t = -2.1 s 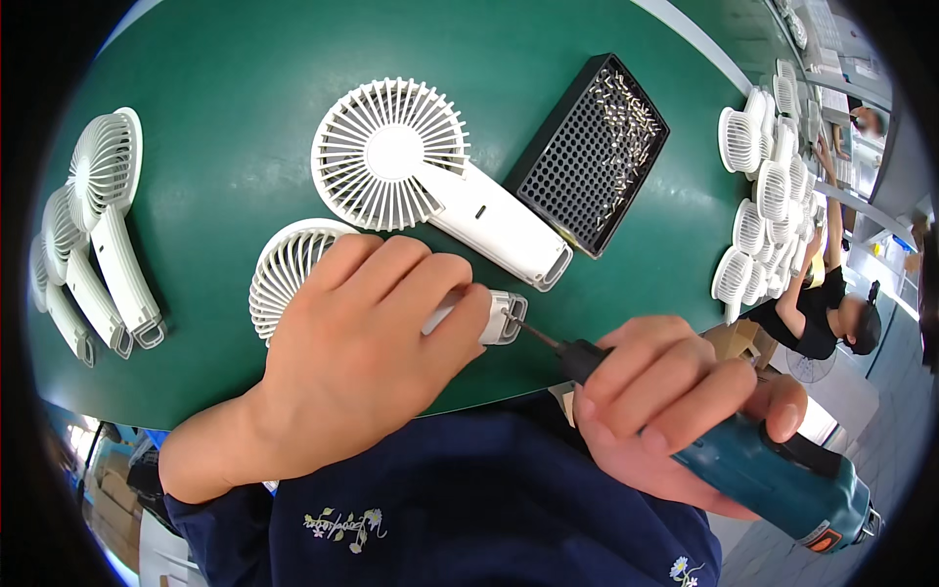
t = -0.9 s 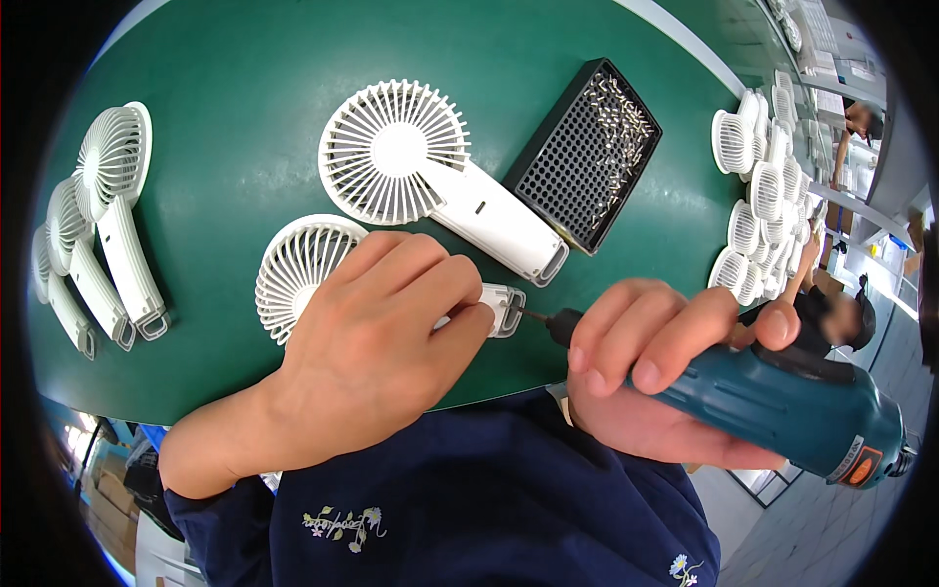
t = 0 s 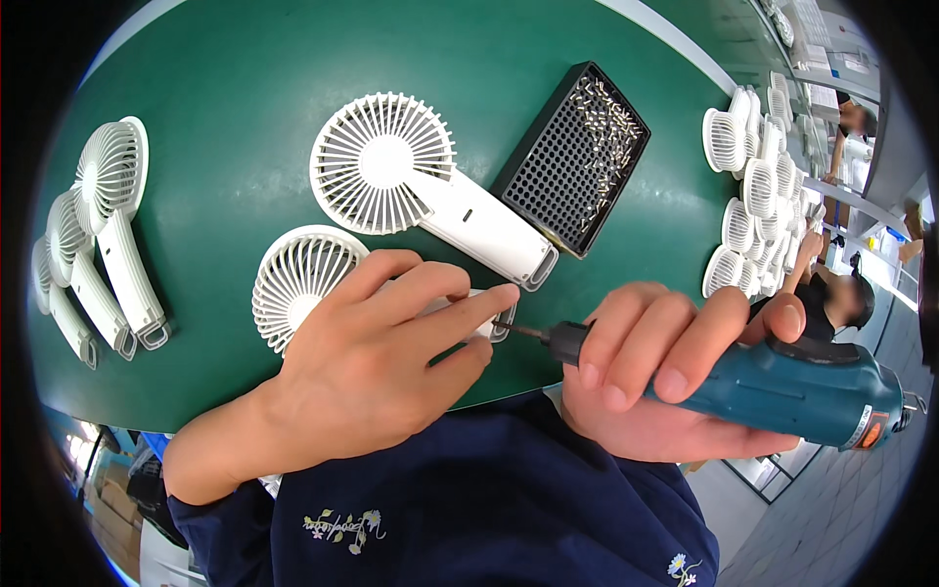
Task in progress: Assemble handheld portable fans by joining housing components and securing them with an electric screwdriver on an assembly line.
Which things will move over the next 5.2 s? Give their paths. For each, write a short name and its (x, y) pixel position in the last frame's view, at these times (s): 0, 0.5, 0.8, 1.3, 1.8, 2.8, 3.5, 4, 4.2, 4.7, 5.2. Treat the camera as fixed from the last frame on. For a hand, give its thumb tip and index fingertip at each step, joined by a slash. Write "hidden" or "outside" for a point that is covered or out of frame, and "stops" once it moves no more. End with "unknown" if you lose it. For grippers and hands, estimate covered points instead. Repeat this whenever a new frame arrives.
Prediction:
teal electric screwdriver: (748, 384) (755, 388) (751, 435) (725, 437) (735, 503) (676, 512) (725, 462) (677, 489) (675, 487) (731, 403) (727, 370)
white handheld fan: (428, 198) (428, 198) (428, 198) (428, 198) (428, 198) (428, 198) (428, 198) (428, 198) (428, 198) (440, 197) outside
white handheld fan: (374, 301) (378, 301) (378, 300) (375, 300) (384, 305) (384, 305) (384, 305) (383, 303) (380, 302) (384, 293) outside
left hand: (465, 365)/(473, 340) (469, 364)/(477, 344) (461, 360)/(464, 338) (459, 356)/(463, 333) (481, 438)/(511, 401) (446, 335)/(480, 338) (439, 412)/(460, 395) (435, 345)/(443, 321) (436, 344)/(443, 322) (431, 330)/(439, 282) outside
right hand: (794, 446)/(803, 295) (794, 442)/(805, 296) (770, 502)/(813, 364) (733, 511)/(763, 361) (741, 527)/(798, 493) (696, 541)/(733, 520) (758, 475)/(781, 433) (642, 484)/(696, 455) (629, 484)/(685, 454) (756, 445)/(772, 364) (744, 402)/(743, 326)

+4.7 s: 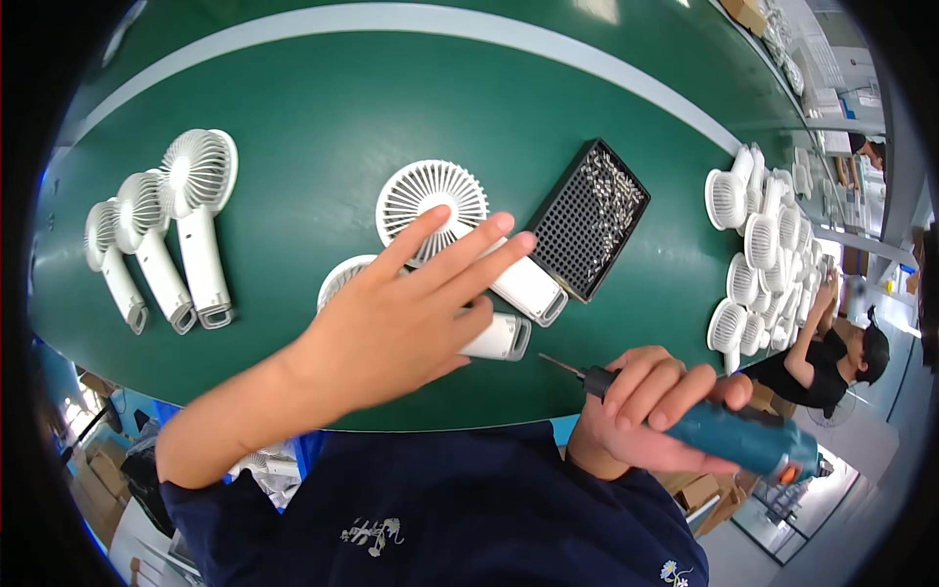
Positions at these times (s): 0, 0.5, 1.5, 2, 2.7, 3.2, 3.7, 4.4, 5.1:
teal electric screwdriver: (712, 427) (716, 405) (765, 330) (751, 324) (760, 369) (755, 367) (730, 418) (699, 416) (767, 382)
white handheld fan: (469, 247) outside hidden hidden hidden hidden hidden hidden hidden
white handheld fan: (418, 318) (428, 3) outside stops
white handheld fan: (197, 225) (197, 225) (381, 232) (452, 234) stops
white handheld fan: (151, 247) (151, 247) (312, 285) (386, 283) (389, 286) (382, 289) (395, 293) stops
left hand: (453, 356)/(463, 315) (537, 9)/outside (432, 309)/(410, 223) (486, 315)/(522, 257) (532, 357)/(542, 325) (523, 360)/(525, 337) (509, 341)/(524, 309) (506, 333)/(509, 319) (485, 332)/(503, 292)
right hand: (741, 470)/(747, 387) (735, 436)/(730, 363) (772, 400)/(772, 273) (762, 388)/(753, 259) (797, 406)/(784, 316) (793, 404)/(784, 306) (720, 483)/(721, 344) (665, 427)/(671, 338) (788, 452)/(808, 327)

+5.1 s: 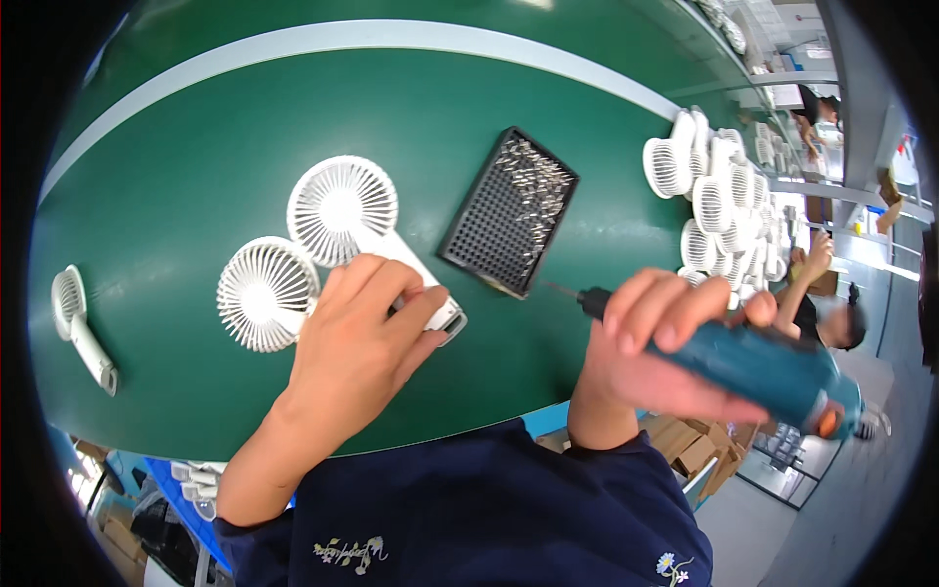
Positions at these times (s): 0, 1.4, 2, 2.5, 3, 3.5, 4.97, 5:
teal electric screwdriver: (734, 360) (693, 329) (678, 426) (639, 436) (626, 438) (710, 404) (711, 368) (703, 374)
left hand: (429, 343)/(438, 300) (466, 361)/(467, 334) (447, 330)/(474, 256) (449, 329)/(475, 262) (452, 327)/(471, 262) (454, 326)/(477, 260) (457, 354)/(475, 323) (456, 352)/(477, 318)
right hand: (768, 429)/(773, 297) (755, 359)/(717, 260) (698, 490)/(691, 364) (655, 488)/(639, 357) (660, 516)/(647, 353) (744, 473)/(770, 336) (765, 410)/(732, 284) (764, 420)/(734, 297)

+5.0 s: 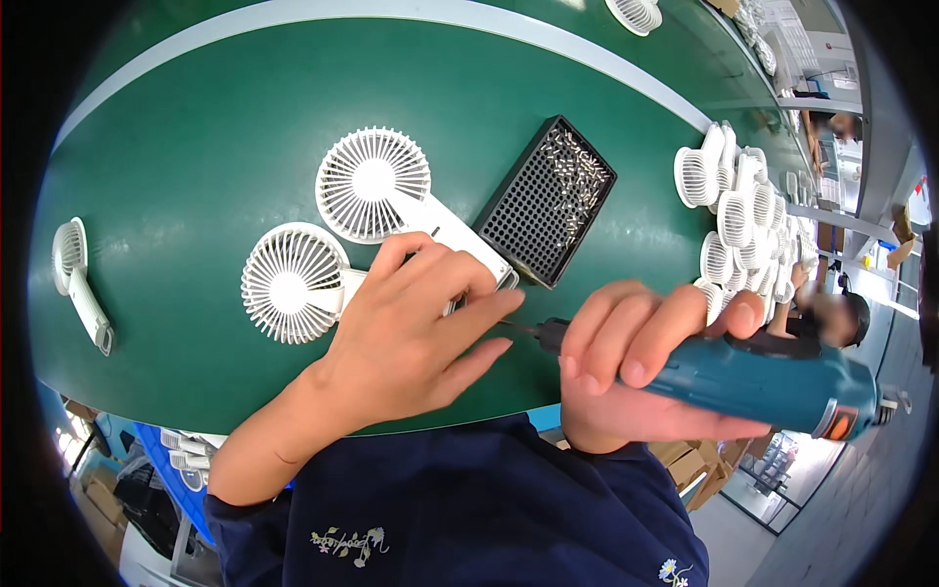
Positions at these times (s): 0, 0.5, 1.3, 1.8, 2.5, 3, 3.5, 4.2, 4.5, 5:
teal electric screwdriver: (726, 377) (664, 411) (748, 314) (735, 300) (737, 295) (734, 307) (650, 481) (625, 470) (615, 486) (666, 397)
left hand: (475, 339)/(503, 305) (447, 296)/(480, 249) (439, 282)/(477, 250) (436, 279)/(474, 247) (432, 283)/(473, 249) (430, 282)/(477, 252) (421, 282)/(477, 248) (407, 286)/(481, 255) (408, 287)/(483, 255) (401, 291)/(480, 254)
right hand: (775, 427)/(765, 304) (679, 482)/(655, 321) (766, 386)/(764, 243) (753, 369)/(738, 221) (761, 360)/(747, 230) (751, 381)/(737, 234) (651, 485)/(683, 439) (647, 534)/(634, 405) (629, 528)/(610, 430) (711, 472)/(689, 307)

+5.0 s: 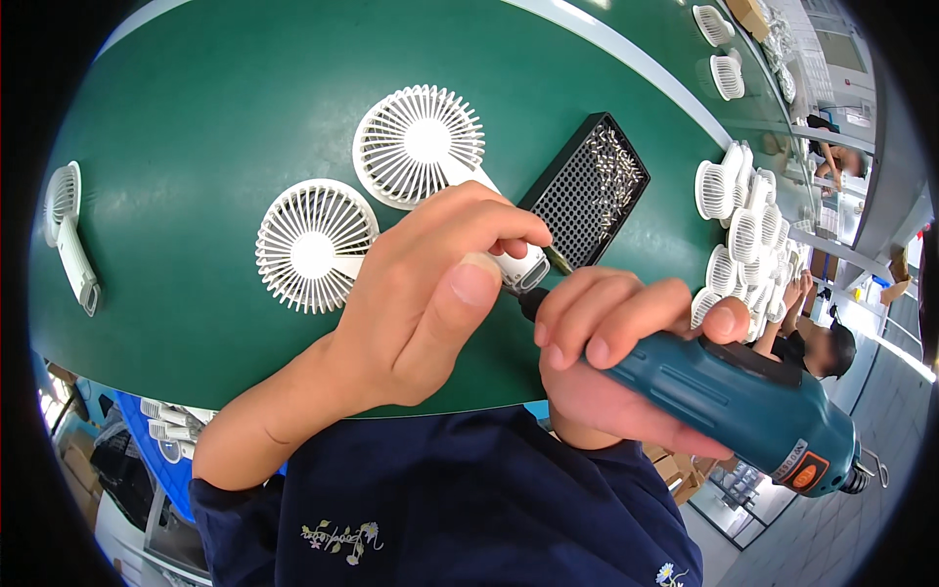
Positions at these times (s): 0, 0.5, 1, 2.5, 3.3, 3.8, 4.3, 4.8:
teal electric screwdriver: (704, 393) (687, 412) (726, 332) (696, 303) (743, 299) (768, 299) (762, 272) (768, 269)
white handheld fan: (461, 181) (461, 181) (450, 191) outside outside outside hidden hidden
white handheld fan: (374, 264) (371, 267) (360, 247) outside outside outside outside hidden
white handheld fan: (68, 235) (68, 235) (68, 235) (68, 235) (56, 225) (278, 234) (442, 235) (400, 248)
white handheld fan: hidden hidden hidden hidden (105, 178) (378, 157) (478, 160) (441, 190)
left hand: (479, 265)/(525, 237) (474, 266)/(522, 238) (478, 301)/(497, 224) (259, 40)/(261, 9) (101, 261)/(107, 167) (339, 266)/(391, 163) (406, 310)/(476, 181) (425, 319)/(456, 187)
right hand: (732, 466)/(739, 312) (716, 476)/(697, 338) (750, 382)/(753, 289) (721, 329)/(696, 252) (764, 345)/(758, 248) (759, 366)/(765, 232) (768, 342)/(763, 212) (781, 337)/(789, 209)

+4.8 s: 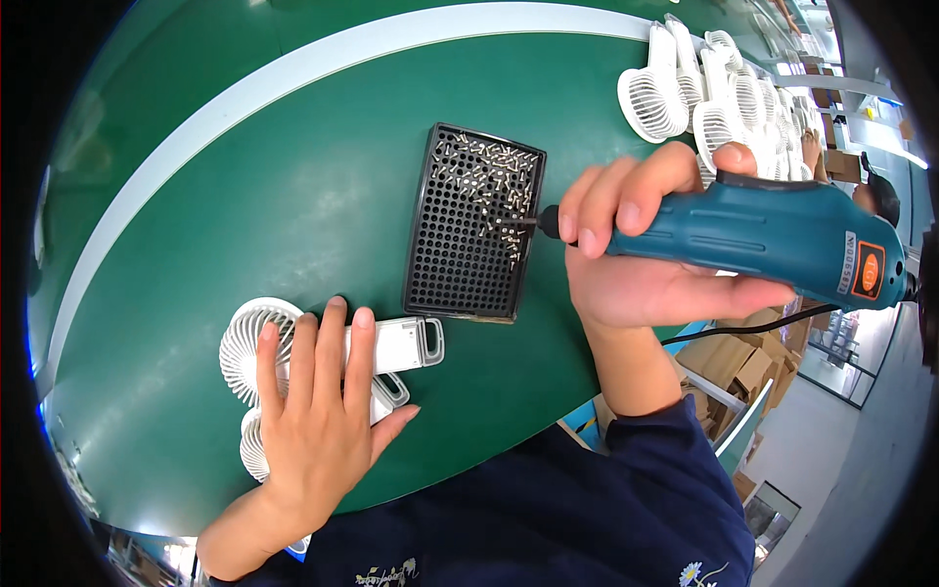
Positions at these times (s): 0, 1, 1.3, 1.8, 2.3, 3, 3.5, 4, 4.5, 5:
teal electric screwdriver: (741, 235) (740, 242) (725, 326) (749, 348) (624, 440) (648, 417) (644, 418) (596, 489) (582, 478) (542, 500)
white handheld fan: (315, 423) (314, 379) (331, 406) (392, 420) stops
white handheld fan: (323, 349) (280, 330) (284, 319) (277, 345) (288, 336) (279, 343) stops
black screw tray: (475, 222) (475, 222) (476, 275) (491, 265) stops
left hand: (402, 411)/(348, 312) (420, 365)/(435, 289) (448, 421)/(468, 354) (410, 416)/(366, 304) (425, 402)/(385, 284) (398, 358)/(401, 323) (406, 364)/(404, 344) (409, 374)/(399, 348) (406, 372)/(390, 337) (404, 371)/(392, 336)
right hand: (788, 312)/(742, 131) (764, 342)/(694, 143) (736, 419)/(679, 238) (791, 422)/(786, 267) (705, 539)/(656, 345) (775, 503)/(703, 298) (757, 492)/(680, 303) (697, 554)/(581, 482) (684, 541)/(534, 422) (640, 565)/(476, 457)

